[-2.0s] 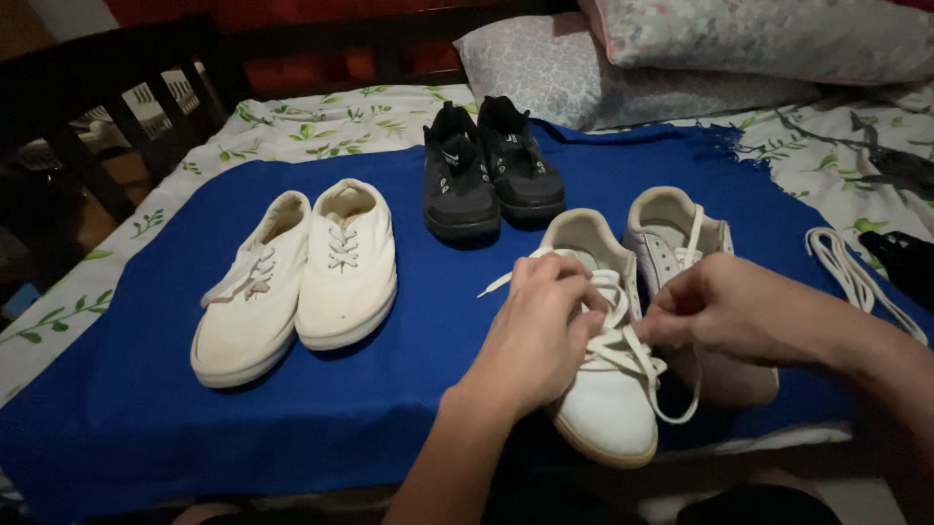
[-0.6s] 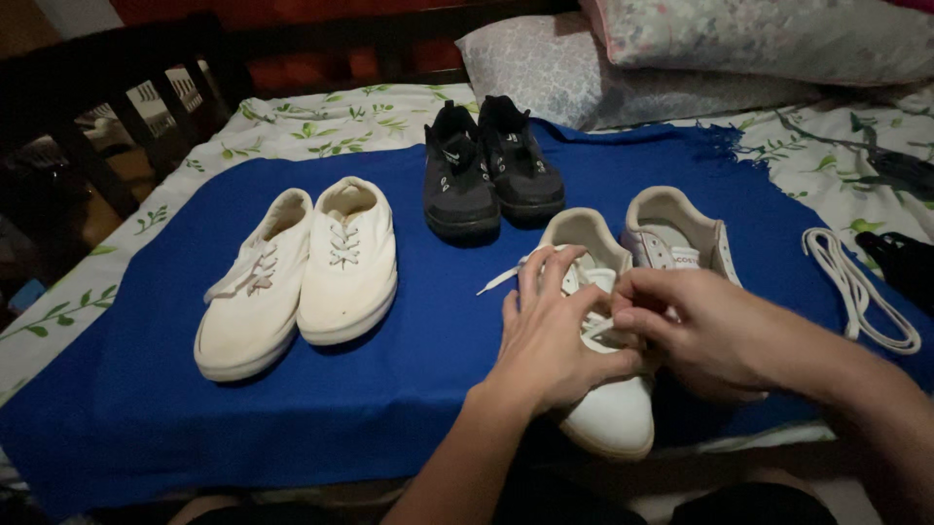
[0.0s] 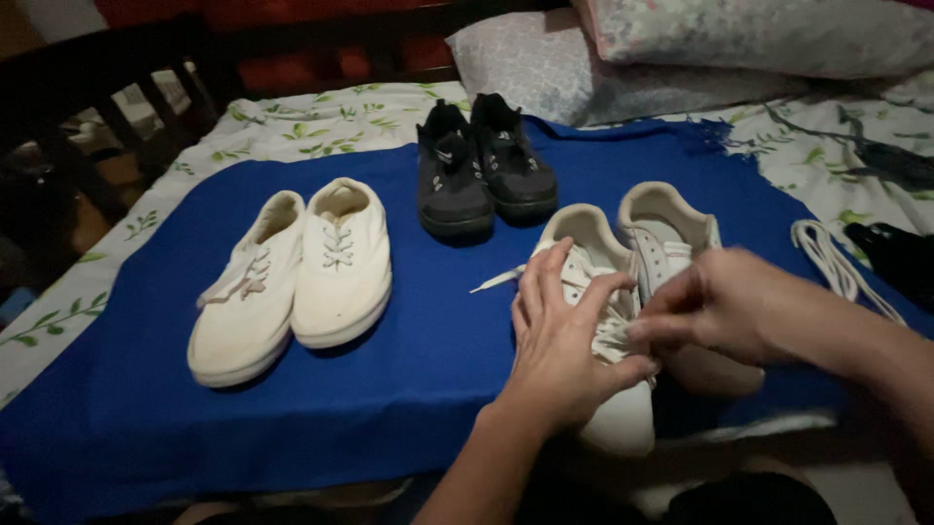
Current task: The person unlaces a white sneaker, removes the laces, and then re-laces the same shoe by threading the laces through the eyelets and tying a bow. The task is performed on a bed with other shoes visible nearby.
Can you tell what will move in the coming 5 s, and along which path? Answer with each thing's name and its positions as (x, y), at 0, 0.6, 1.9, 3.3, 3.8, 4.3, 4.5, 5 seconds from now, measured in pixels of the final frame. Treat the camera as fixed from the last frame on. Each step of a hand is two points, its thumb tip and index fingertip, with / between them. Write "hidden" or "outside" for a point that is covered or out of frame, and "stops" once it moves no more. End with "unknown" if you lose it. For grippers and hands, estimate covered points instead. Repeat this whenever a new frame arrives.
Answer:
white shoelace: (613, 328) (615, 311) (608, 334) (610, 326) (614, 323) (637, 316) (612, 344) (651, 287)
left hand: (653, 375)/(628, 285) (658, 361)/(627, 292) (658, 368)/(625, 293) (578, 335)/(561, 311) (593, 368)/(573, 302) (608, 378)/(587, 298) (616, 388)/(595, 290) (615, 368)/(586, 290)
right hand: (635, 344)/(643, 351) (646, 320)/(637, 319) (652, 329)/(649, 312) (621, 292)/(616, 279) (622, 293)/(617, 318) (644, 248)/(644, 272) (587, 315)/(621, 349) (658, 232)/(640, 234)

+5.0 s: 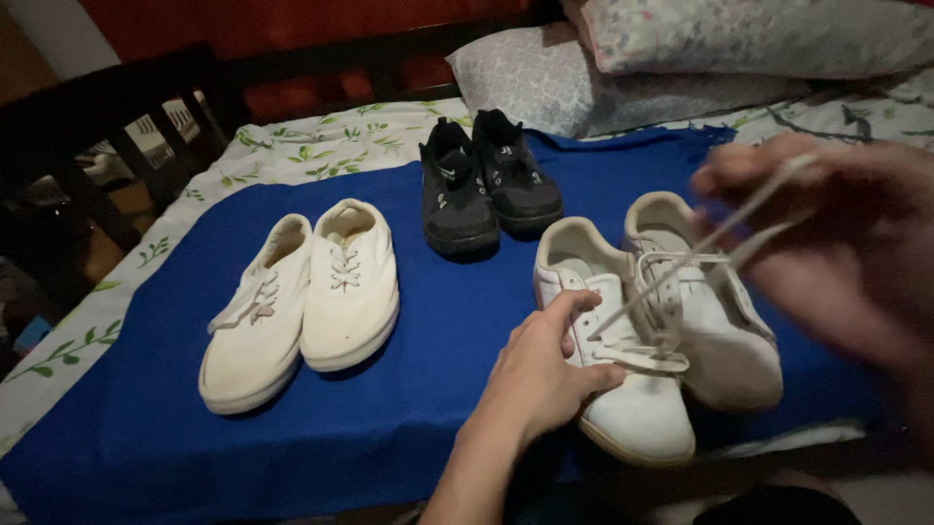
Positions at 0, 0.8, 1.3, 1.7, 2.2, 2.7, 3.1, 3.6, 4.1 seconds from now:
white sneaker with tan sole: (613, 343) (611, 340) (616, 340) (613, 341) (607, 325) (625, 338) (618, 341) (617, 339) (618, 352)
white shoelace: (657, 299) (670, 318) (654, 340) (646, 320) (648, 300) (654, 324) (627, 317) stops
left hand: (624, 382)/(592, 302) (619, 374)/(593, 296) (619, 362)/(603, 344) (631, 354)/(616, 315) (682, 378)/(656, 371) (639, 337)/(630, 328) (602, 287)/(577, 252) (637, 346)/(587, 259) (648, 214)/(644, 228)
right hand: (661, 243)/(643, 246) (743, 168)/(719, 186) (656, 339)/(695, 353) (697, 245)/(696, 272) (665, 331)/(662, 327) (681, 318)/(681, 312) (661, 364)/(658, 353) (659, 349)/(658, 344) (634, 283)/(644, 286)

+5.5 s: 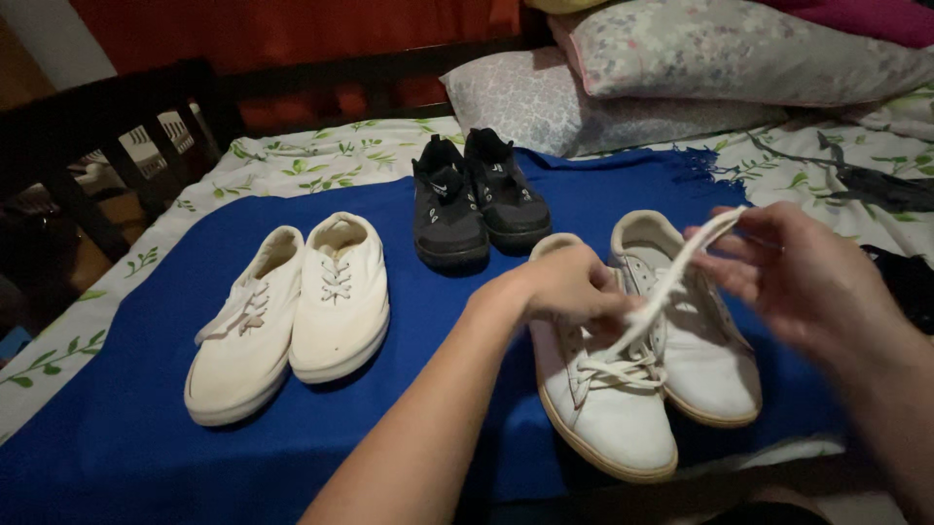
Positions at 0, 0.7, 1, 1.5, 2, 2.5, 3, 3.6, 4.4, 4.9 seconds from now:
white shoelace: (639, 324) (629, 261) (583, 333) (579, 360) (603, 360) (595, 361) (607, 303) (626, 341) (563, 386) (572, 374)
left hand: (632, 309)/(608, 319) (576, 203)/(574, 201) (498, 177)/(498, 159) (547, 372)/(506, 326) (592, 414)/(550, 349) (612, 418)/(591, 358) (583, 198)/(620, 176) (602, 382)/(596, 348) (481, 401)/(508, 384) (572, 349)/(573, 355)
right hand: (758, 210)/(720, 220) (737, 128)/(703, 139) (654, 233)/(658, 243) (575, 359)/(576, 362) (662, 294)/(649, 331) (594, 390)/(615, 416) (589, 385)/(613, 414) (785, 247)/(772, 295) (582, 331)/(591, 335) (582, 335)/(589, 341)

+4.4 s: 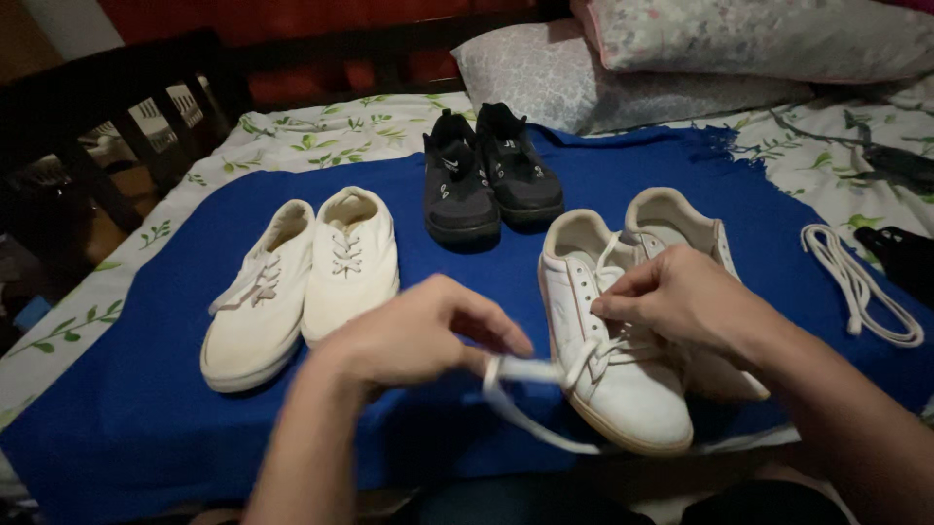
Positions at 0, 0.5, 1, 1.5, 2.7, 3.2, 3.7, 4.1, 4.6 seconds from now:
white shoelace: (576, 362) (586, 349) (485, 367) (558, 328) (639, 335) (565, 341) (552, 342) (572, 310) (523, 353)
left hand: (494, 375)/(520, 359) (587, 323)/(587, 331) (472, 232)/(494, 254) (545, 226)/(577, 242) (643, 260)/(649, 281) (555, 218)/(567, 242) (531, 201)/(548, 228) (558, 190)/(574, 214) (494, 176)/(508, 200)
right hand: (596, 308)/(604, 313) (595, 312)/(602, 319) (579, 350)/(577, 338) (573, 344)/(570, 352) (627, 342)/(612, 363) (724, 419)/(713, 447) (715, 426)/(716, 438) (571, 337)/(550, 359) (740, 420)/(731, 426)

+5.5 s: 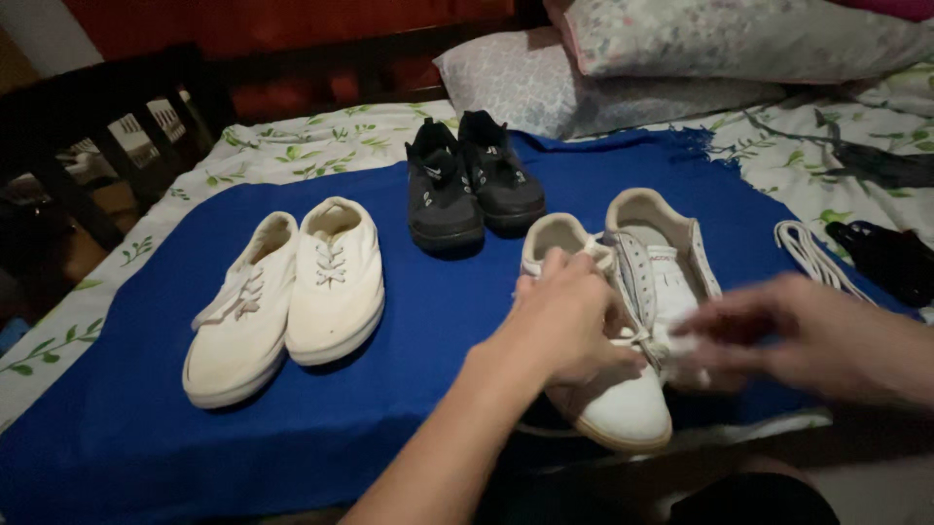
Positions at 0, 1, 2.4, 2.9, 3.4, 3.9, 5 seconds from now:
white sneaker with tan sole: (601, 335) (594, 310) (576, 310) (601, 333) (595, 333) stops
white shoelace: (642, 338) (589, 289) (551, 318) (609, 344) (661, 365) (629, 336) (608, 334)
left hand: (627, 362)/(618, 333) (638, 370)/(639, 391) (720, 435)/(730, 421) (595, 256)/(608, 322) (614, 320)/(605, 324) (596, 359)/(582, 337) (600, 296)/(603, 296)
right hand: (703, 363)/(685, 351) (618, 293)/(629, 300) (614, 297)/(620, 300) (651, 314)/(681, 332) (697, 277)/(696, 291) (634, 305)/(654, 327) (638, 312)/(648, 316)

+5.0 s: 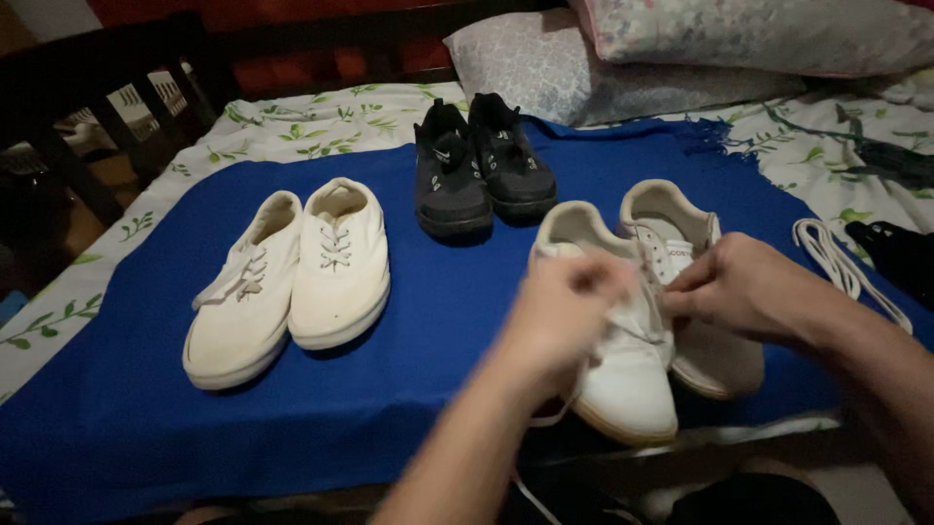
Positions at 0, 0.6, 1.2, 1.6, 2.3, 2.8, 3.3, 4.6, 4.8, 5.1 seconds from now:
white sneaker with tan sole: (610, 324) (604, 324) (604, 314) (593, 306) (615, 313) (614, 319) (610, 325) (591, 311) (591, 317) (589, 323)
white shoelace: (628, 328) (531, 305) (516, 312) (630, 325) (670, 320) (669, 334) (547, 312) (497, 310) stops
left hand: (622, 289)/(624, 289) (646, 343)/(646, 318) (623, 276)/(616, 283) (600, 258)/(602, 275) (624, 283)/(610, 294) (631, 285)/(617, 294) (428, 167)/(434, 176) (621, 361)/(622, 352) (623, 358)/(619, 356) (620, 359)/(614, 356)
right hand: (658, 307)/(668, 312) (665, 311)/(670, 313) (665, 321)/(653, 323) (656, 349)/(655, 352) (713, 306)/(711, 314) (721, 262)/(719, 283) (664, 290)/(670, 301) (639, 368)/(655, 383) (639, 386)/(655, 379) (617, 373)/(643, 379)

